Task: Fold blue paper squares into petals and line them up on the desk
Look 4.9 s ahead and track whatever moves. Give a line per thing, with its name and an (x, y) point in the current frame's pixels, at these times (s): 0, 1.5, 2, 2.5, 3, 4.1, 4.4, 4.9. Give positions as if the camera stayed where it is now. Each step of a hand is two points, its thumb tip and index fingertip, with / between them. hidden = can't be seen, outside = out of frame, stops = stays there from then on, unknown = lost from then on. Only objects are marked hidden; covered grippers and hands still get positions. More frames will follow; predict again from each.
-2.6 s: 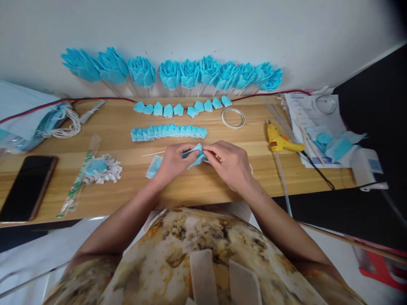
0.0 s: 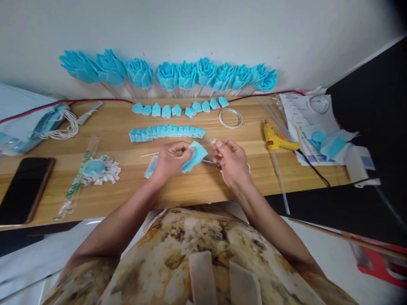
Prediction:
blue paper square: (195, 156) (195, 164) (200, 167) (199, 166) (190, 160) (186, 172) (183, 177) (189, 171)
white paper square with blue edge: hidden hidden (202, 177) (204, 171) (214, 167) (205, 181) (202, 182) (202, 182)
left hand: (195, 149)/(194, 155) (192, 153)/(190, 156) (199, 159)/(199, 165) (195, 154)/(196, 160) (185, 148)/(182, 156) (198, 167)/(204, 153) (193, 169)/(197, 159) (195, 162)/(199, 157)
right hand: (215, 141)/(216, 146) (218, 149)/(225, 125) (201, 162)/(207, 133) (207, 157)/(212, 131) (217, 155)/(222, 130) (206, 169)/(202, 144) (228, 160)/(226, 140) (230, 174)/(228, 153)

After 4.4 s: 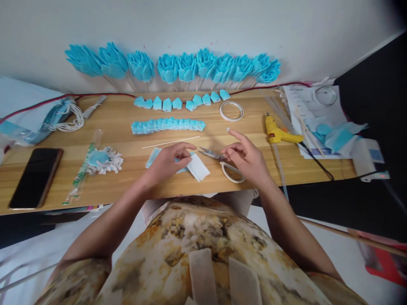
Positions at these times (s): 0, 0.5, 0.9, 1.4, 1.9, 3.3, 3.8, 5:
left hand: (192, 159)/(196, 150) (195, 152)/(198, 149) (213, 173)/(215, 175) (219, 191)/(217, 192) (211, 175)/(214, 177) (206, 154)/(201, 157) (207, 161)/(201, 163) (206, 158)/(202, 159)
right hand: (227, 151)/(226, 131) (230, 166)/(228, 145) (224, 151)/(221, 151) (215, 150)/(217, 153) (219, 146)/(218, 149) (217, 155)/(210, 146) (208, 164)/(206, 161) (206, 158)/(206, 162)

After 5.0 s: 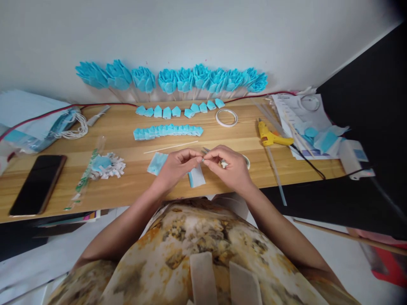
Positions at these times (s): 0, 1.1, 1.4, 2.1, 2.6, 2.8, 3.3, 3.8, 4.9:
white-handled scissors: (223, 163) (242, 153) stops
clear plastic wrapper with green print: (86, 175) (86, 175) (86, 175) (86, 175) (86, 175) (86, 175) (86, 175) (86, 175) (92, 168)
small blue paper scrap: (101, 163) (101, 163) (101, 163) (101, 163) (101, 163) (101, 163) (101, 163) (101, 163) (106, 154)
left hand: (205, 160)/(202, 161) (195, 147)/(192, 153) (190, 154)/(191, 158) (105, 150)/(100, 153) (100, 146)/(102, 151) (104, 149)/(100, 150) (96, 150)/(100, 156) (99, 152)/(102, 151) (94, 157)/(103, 156)
right hand: (205, 160)/(205, 163) (237, 158)/(238, 149) (198, 157)/(193, 151) (219, 163)/(215, 160) (218, 166)/(215, 164) (218, 165)/(214, 164) stops

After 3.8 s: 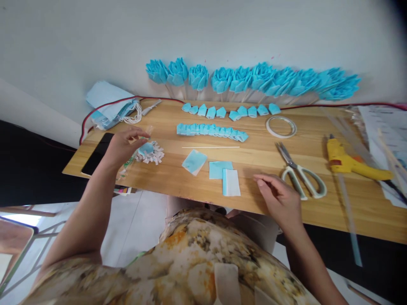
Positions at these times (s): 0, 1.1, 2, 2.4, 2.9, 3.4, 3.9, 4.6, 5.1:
clear plastic wrapper with green print: (132, 158) (138, 151) (142, 149) (137, 149) (133, 146) (132, 148) (135, 145) (138, 144) (131, 145)
small blue paper scrap: (146, 148) (151, 142) (157, 145) (155, 148) (154, 144) (152, 142) (152, 139) (153, 136) (149, 135)
left hand: (148, 138)/(149, 137) (141, 142)/(147, 142) (147, 134)/(151, 141) (130, 132)/(152, 143) (123, 132)/(147, 137) (126, 137)/(151, 141) (130, 139)/(150, 136) (138, 142)/(150, 135) (138, 144)/(149, 134)
right hand: (258, 181)/(252, 178) (258, 182)/(252, 179) (255, 175)/(246, 169) (161, 145)/(153, 128) (157, 141)/(156, 141) (153, 136)/(154, 142) (160, 135)/(151, 132) (164, 127)/(155, 128) (150, 140)/(149, 134)

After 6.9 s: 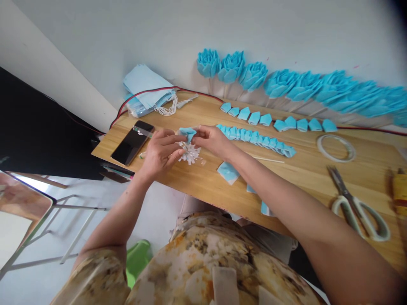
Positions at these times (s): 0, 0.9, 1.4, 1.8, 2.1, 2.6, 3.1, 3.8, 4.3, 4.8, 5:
small blue paper scrap: (188, 134) (196, 140) (197, 143) (192, 150) stops
left hand: (186, 151)/(185, 154) (151, 124)/(170, 138) (177, 156)/(163, 133) (180, 136)/(181, 126) (190, 147)/(181, 135) (174, 136)/(171, 139) (159, 128)/(183, 131) (160, 129)/(184, 136) (158, 127)/(179, 134) (158, 129)/(180, 136) (161, 130)/(182, 136)
right hand: (190, 141)/(186, 136) (208, 140)/(193, 121) (191, 151)/(183, 126) (212, 156)/(200, 139) (220, 141)/(210, 132) (203, 131)/(195, 128) (195, 131)/(187, 130) (200, 136)/(188, 137) (193, 132)/(186, 130) (182, 140)/(178, 136) (178, 139)/(178, 138)

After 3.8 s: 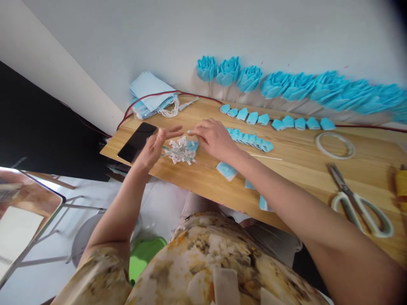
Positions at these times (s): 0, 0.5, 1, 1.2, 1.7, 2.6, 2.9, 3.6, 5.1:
clear plastic wrapper with green print: (169, 152) (169, 152) (169, 152) (169, 152) (169, 152) (169, 152) (169, 152) (169, 152) (182, 163)
small blue paper scrap: (192, 146) (192, 146) (192, 146) (192, 146) (192, 146) (192, 146) (192, 146) (192, 146) (201, 144)
left hand: (162, 127)/(184, 134) (160, 125)/(179, 132) (160, 126)/(180, 134) (163, 127)/(182, 134) (177, 135)/(181, 135) (187, 132)/(186, 133) (184, 125)/(188, 126) (188, 138)/(190, 139) (191, 133)/(188, 136)
right hand: (199, 135)/(188, 136) (193, 131)/(186, 129) (182, 138)/(179, 134) (179, 137)/(179, 136) (191, 127)/(186, 138) (208, 126)/(200, 129) (213, 126)/(205, 130) (203, 138)/(195, 138) (196, 129)/(190, 137)

